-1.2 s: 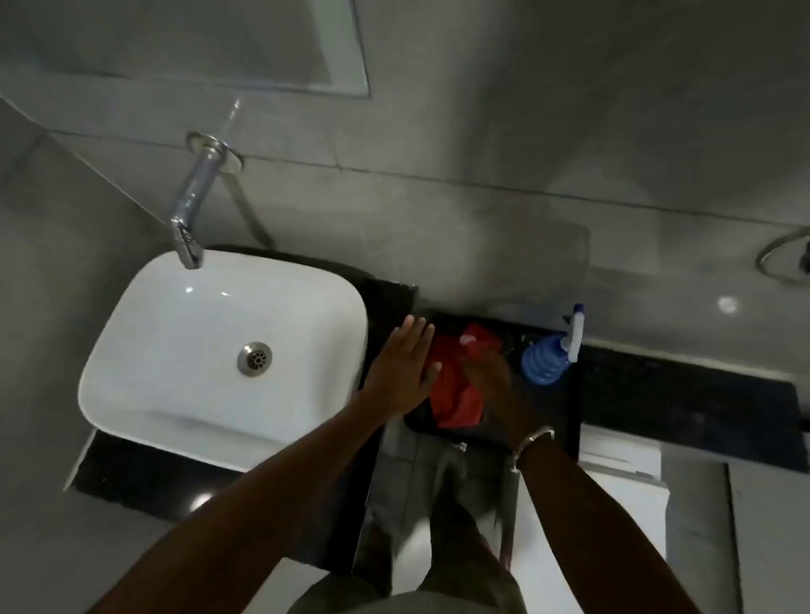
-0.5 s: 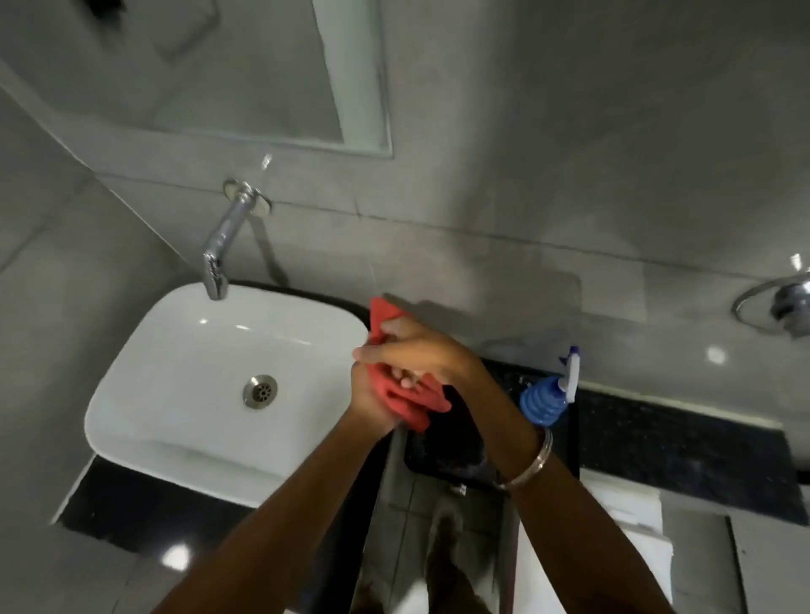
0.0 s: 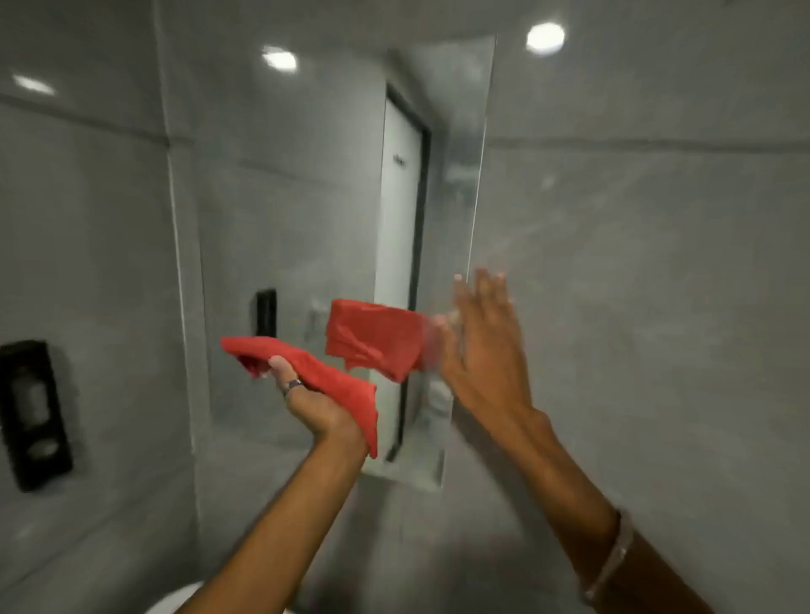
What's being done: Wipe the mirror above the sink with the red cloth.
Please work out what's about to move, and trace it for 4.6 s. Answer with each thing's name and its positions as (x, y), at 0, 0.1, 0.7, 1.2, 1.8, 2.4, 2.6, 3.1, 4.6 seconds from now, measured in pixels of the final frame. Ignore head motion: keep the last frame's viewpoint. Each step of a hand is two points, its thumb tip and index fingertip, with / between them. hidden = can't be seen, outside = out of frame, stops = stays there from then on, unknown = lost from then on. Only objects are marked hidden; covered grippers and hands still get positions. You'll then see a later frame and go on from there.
red cloth: (319, 377) (320, 281) (412, 53) (365, 126) (435, 311) (430, 335) (442, 138) (360, 95) (354, 410)
left hand: (278, 359)/(311, 335) (292, 251)/(279, 245) (462, 33)/outside (399, 111)/(371, 59) (478, 331)/(465, 284) (468, 352)/(456, 305) (492, 138)/(471, 80) (377, 117)/(390, 61) (368, 400)/(337, 395)
right hand: (441, 317)/(460, 278) (485, 236)/(513, 193) (516, 192)/(550, 129) (520, 195)/(550, 137) (510, 300)/(535, 251) (500, 322)/(527, 273) (479, 226)/(508, 176) (469, 234)/(497, 175) (451, 337)/(476, 290)

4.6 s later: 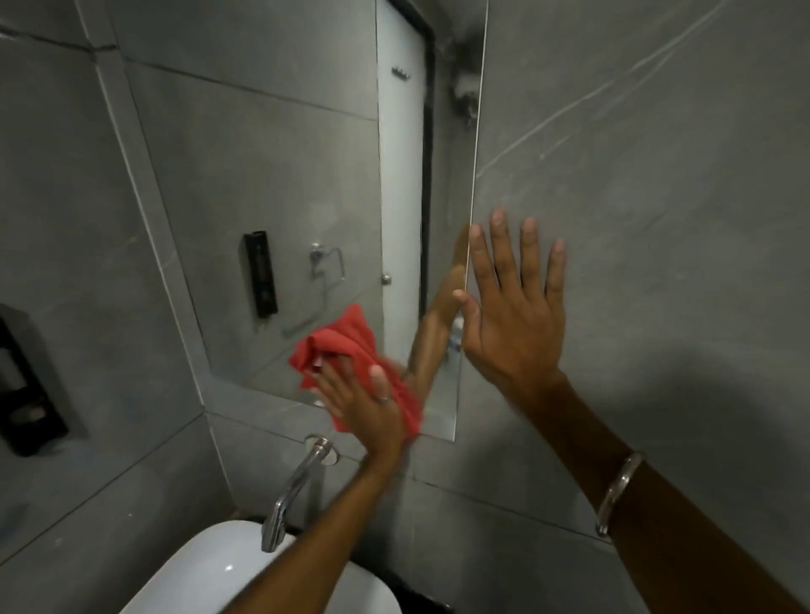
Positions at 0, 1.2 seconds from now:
red cloth: (354, 370) (440, 402)
left hand: (367, 360)/(337, 354) (452, 445)/(465, 407)
right hand: (456, 283)/(486, 223) (556, 480)/(538, 457)

